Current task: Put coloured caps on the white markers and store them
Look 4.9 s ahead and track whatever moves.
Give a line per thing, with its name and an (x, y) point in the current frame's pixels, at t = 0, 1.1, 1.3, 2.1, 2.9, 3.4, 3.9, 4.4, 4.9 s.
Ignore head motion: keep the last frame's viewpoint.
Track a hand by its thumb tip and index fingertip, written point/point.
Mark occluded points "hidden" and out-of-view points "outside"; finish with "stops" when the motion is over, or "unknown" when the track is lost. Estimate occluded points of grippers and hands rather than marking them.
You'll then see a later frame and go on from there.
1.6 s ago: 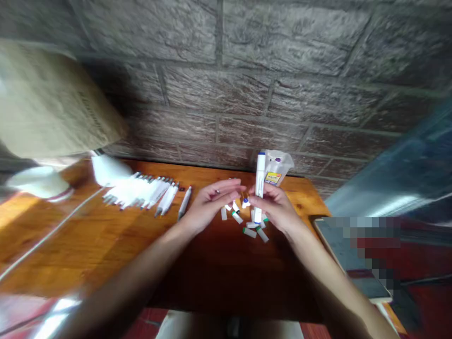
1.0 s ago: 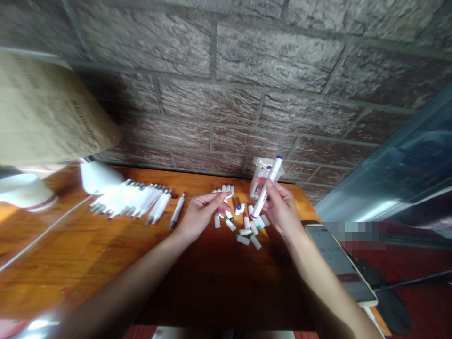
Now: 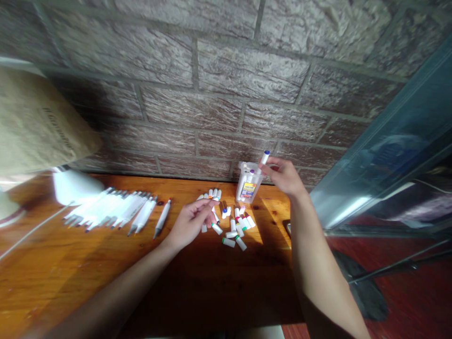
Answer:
white marker with blue caps: (261, 169) (254, 181) stops
white marker with red tip: (162, 218) (162, 218) (162, 218) (162, 218) (162, 218) (162, 218) (162, 218) (162, 218) (176, 216)
left hand: (216, 203)/(219, 206) (215, 202)/(218, 203) (214, 201)/(218, 203) (214, 201)/(218, 202) (211, 199)/(214, 201) (199, 190)/(212, 210) (209, 200)/(203, 226) (207, 204)/(211, 224) (173, 205)/(170, 202)
right hand: (259, 165)/(258, 165) (254, 174)/(255, 174) (253, 174)/(253, 170) (252, 173)/(250, 171) (250, 175)/(248, 173) (254, 164)/(256, 160) (253, 162)/(254, 159) (236, 161)/(241, 169) (241, 195)/(248, 207)

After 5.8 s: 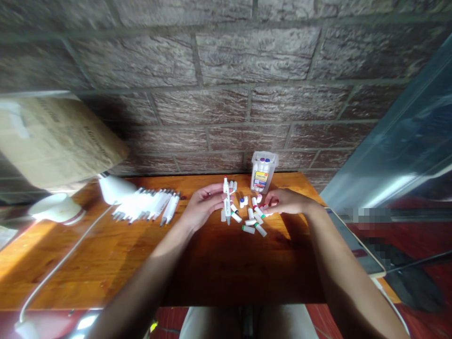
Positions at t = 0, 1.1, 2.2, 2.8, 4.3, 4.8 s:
white marker with red tip: (227, 200) (226, 198) (216, 189) (198, 181) (201, 184) (201, 185)
white cap with red end: hidden hidden (246, 212) (223, 230) (219, 232) (219, 232)
white cap with red end: hidden hidden (254, 207) (230, 227) (224, 224) (224, 224)
left hand: (228, 196)/(229, 187) (228, 197)/(228, 187) (217, 186)/(216, 179) (194, 176)/(199, 165) (198, 175)/(205, 168) (197, 179)/(204, 168)
right hand: (262, 215)/(266, 211) (266, 216)/(268, 215) (250, 218)/(247, 215) (228, 235)/(223, 232) (257, 206)/(250, 206) (245, 211)/(239, 203)

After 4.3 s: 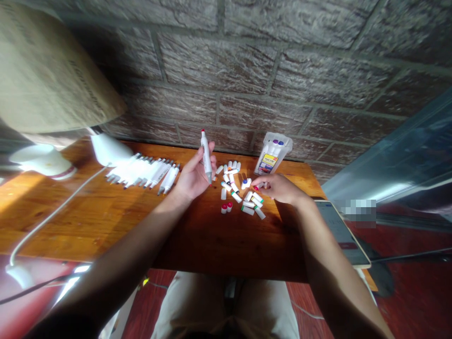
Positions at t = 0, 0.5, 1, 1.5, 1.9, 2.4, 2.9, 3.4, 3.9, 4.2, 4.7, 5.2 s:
white cap with red end: (256, 189) (250, 186) (238, 203) (233, 204) (238, 204) (232, 206) stops
left hand: (203, 147)/(212, 141) (201, 151)/(211, 140) (201, 150)/(213, 140) (202, 151)/(212, 141) (203, 151)/(214, 141) (203, 149)/(213, 141) (203, 149)/(214, 142) (205, 150)/(212, 142) (210, 154)/(218, 150) stops
right hand: (259, 189)/(251, 189) (249, 192)/(243, 183) (242, 208)/(231, 199) (239, 207)/(232, 203) (242, 209)/(238, 208) (245, 208)/(241, 202) (248, 205)/(253, 204) (257, 211)/(261, 206) (258, 191)/(258, 193) (259, 191)/(255, 189) (272, 177)/(268, 180) (269, 185)/(269, 183)

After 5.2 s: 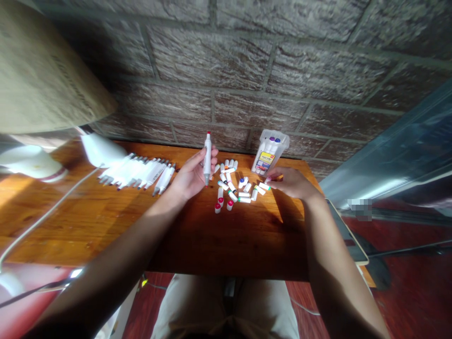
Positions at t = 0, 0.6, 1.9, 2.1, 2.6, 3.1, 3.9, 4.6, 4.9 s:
white marker with red tip: (208, 158) (204, 156) (212, 164) (213, 165) (218, 165) (223, 168) (232, 194) (236, 194) (236, 192)
white cap with red end: (230, 205) (230, 205) (230, 204) (231, 205) (240, 188) (240, 188) (251, 175) stops
left hand: (206, 152)/(213, 148) (203, 149)/(208, 146) (215, 159)/(212, 159) (216, 159)/(212, 159) (216, 161)/(222, 152) (220, 164)/(224, 155) (235, 198)/(242, 187) (236, 193)/(246, 187) (238, 191)/(249, 187)
right hand: (267, 182)/(266, 180) (263, 174)/(264, 175) (231, 212)/(226, 207) (231, 209)/(227, 208) (239, 197)/(235, 192) (236, 195)/(235, 188) (249, 182)/(250, 168) (247, 183)/(247, 171) (245, 178)/(243, 171)

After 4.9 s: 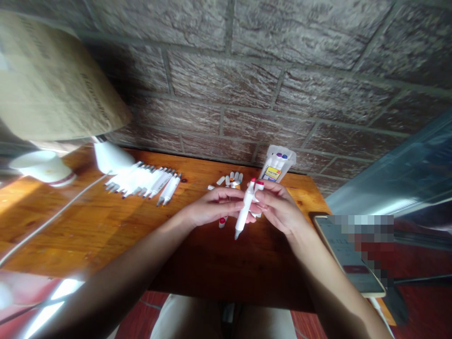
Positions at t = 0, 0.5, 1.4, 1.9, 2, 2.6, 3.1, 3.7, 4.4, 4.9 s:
left hand: (246, 208)/(258, 204) (251, 206)/(261, 207) (253, 208)/(259, 204) (252, 206)/(257, 204) (252, 206)/(256, 205) (252, 211)/(257, 214) (250, 211)/(253, 218) (254, 212)/(253, 211) (252, 219)/(239, 208) (253, 214)/(232, 202)
right hand: (255, 196)/(252, 187) (251, 195)/(250, 191) (249, 191)/(248, 188) (250, 192)/(248, 185) (250, 192)/(249, 186) (251, 195)/(251, 187) (247, 201)/(249, 193) (246, 201)/(246, 193) (245, 201)/(246, 195) (243, 199)/(243, 193)

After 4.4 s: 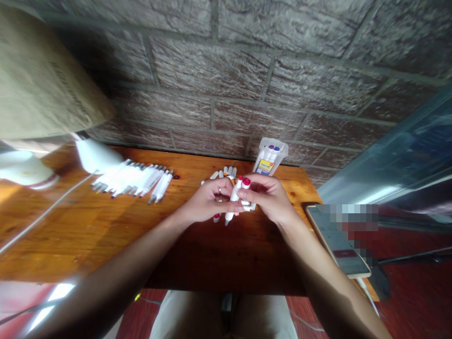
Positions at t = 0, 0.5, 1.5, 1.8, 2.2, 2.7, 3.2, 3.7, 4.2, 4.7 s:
white marker with red tip: (234, 200) (231, 196) (240, 201) (240, 201) (239, 201) (238, 204) (224, 173) (231, 181) (236, 178) (240, 189)
white cap with red end: (246, 185) (244, 184) (252, 183) (251, 184) (250, 183) (250, 179) (246, 181) (240, 189) (253, 177) (256, 173)
left hand: (244, 212)/(232, 202) (246, 207)/(225, 196) (242, 202)/(242, 198) (241, 204)/(241, 199) (243, 204)/(241, 199) (240, 196)/(246, 200) (224, 173)/(227, 171) (229, 178)/(232, 177) (230, 176)/(220, 193) (242, 196)/(242, 193)
right hand: (237, 195)/(238, 189) (234, 193)/(235, 187) (246, 192)/(237, 181) (244, 194)/(236, 183) (244, 192)/(237, 182) (245, 184)/(238, 184) (238, 190)/(240, 178) (234, 194)/(230, 184) (242, 182)/(241, 172) (247, 178)/(245, 177)

